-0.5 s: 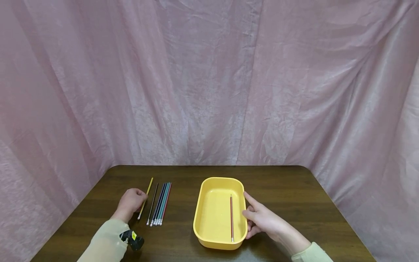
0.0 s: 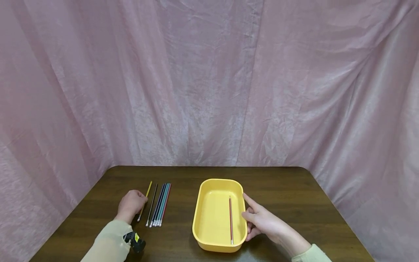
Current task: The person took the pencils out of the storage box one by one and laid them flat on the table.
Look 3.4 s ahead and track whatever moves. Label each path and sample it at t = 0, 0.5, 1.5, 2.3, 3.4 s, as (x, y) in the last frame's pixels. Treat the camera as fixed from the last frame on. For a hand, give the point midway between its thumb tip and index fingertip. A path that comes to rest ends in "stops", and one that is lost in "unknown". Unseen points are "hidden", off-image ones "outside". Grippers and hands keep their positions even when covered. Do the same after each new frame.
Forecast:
left hand: (144, 200) (146, 200) (147, 199) (149, 196) (198, 187)

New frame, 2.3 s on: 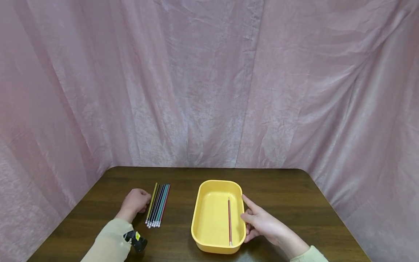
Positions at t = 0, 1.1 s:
left hand: (148, 197) (198, 188)

